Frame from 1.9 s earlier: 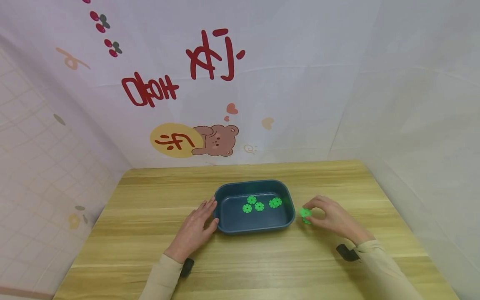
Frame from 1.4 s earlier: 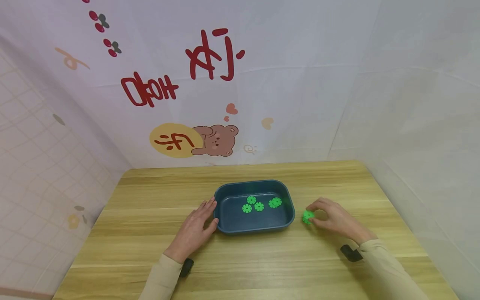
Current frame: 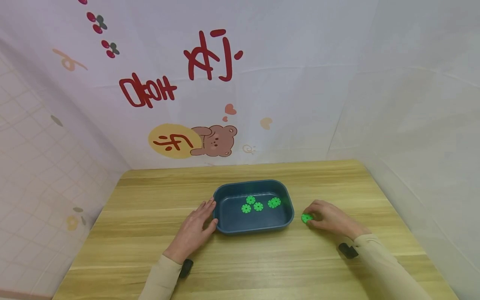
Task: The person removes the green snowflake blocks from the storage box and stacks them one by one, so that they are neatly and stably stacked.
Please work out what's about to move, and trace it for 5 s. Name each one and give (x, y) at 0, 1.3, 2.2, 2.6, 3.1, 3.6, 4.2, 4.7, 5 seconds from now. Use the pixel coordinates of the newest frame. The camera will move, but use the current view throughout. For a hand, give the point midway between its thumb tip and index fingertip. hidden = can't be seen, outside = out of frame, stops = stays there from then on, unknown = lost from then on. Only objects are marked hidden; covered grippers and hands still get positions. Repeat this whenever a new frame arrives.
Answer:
right hand: (308, 221) (307, 220) (306, 209) (290, 209) (269, 209) (259, 207) (258, 208) (257, 211) (258, 212)

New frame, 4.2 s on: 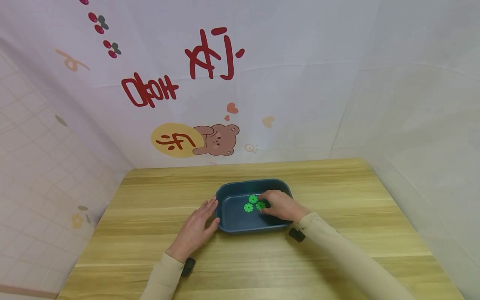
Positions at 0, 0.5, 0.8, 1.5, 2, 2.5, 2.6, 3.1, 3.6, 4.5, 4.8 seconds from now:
green snowflake block: (261, 206) (259, 209) (259, 209) (259, 211) (258, 208) (262, 205) (262, 206) (270, 207) (281, 207) (301, 210) (306, 211)
right hand: (260, 207) (260, 210) (260, 211) (259, 213) (259, 210) (262, 208) (263, 208) (270, 210) (281, 210) (302, 212) (306, 213)

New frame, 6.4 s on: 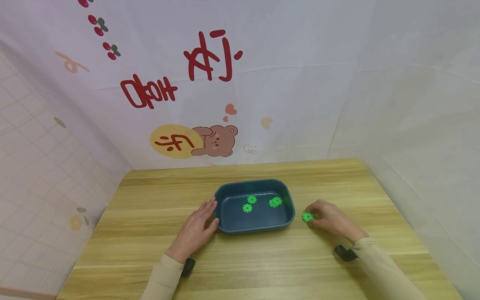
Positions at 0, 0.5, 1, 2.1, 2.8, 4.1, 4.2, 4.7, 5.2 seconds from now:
right hand: (309, 219) (308, 220) (309, 220) (310, 209) (305, 205) (271, 199) (268, 198) (255, 199) (249, 202)

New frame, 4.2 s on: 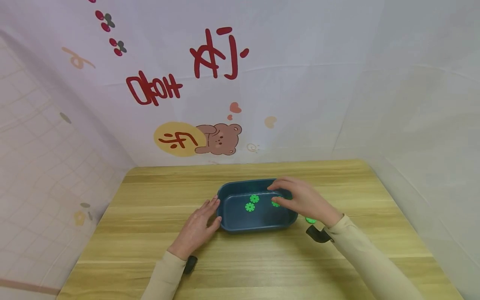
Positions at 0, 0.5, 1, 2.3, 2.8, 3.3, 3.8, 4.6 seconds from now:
right hand: (271, 198) (259, 198) (253, 202) (249, 208) (250, 209) (249, 210) (250, 212) (248, 201)

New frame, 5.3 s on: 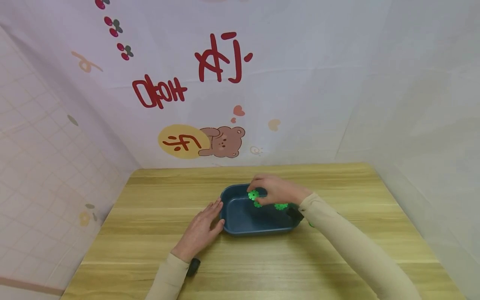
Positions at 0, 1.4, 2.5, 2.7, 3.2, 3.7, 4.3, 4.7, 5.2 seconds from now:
green snowflake block: (253, 195) (265, 204) (285, 209) (289, 210) (297, 212) (304, 212) (311, 214) (313, 216) (314, 218)
right hand: (252, 199) (265, 207) (285, 213) (288, 214) (297, 216) (305, 215) (311, 217) (314, 219) (315, 220)

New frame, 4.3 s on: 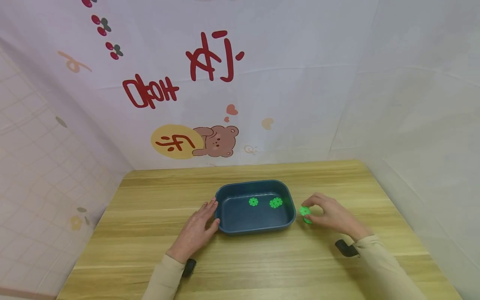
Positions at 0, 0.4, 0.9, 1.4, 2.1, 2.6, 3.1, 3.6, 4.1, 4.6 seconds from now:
right hand: (305, 214) (309, 216) (309, 217) (309, 219) (308, 220) (309, 220) (311, 211) (300, 206) (277, 207) (260, 206)

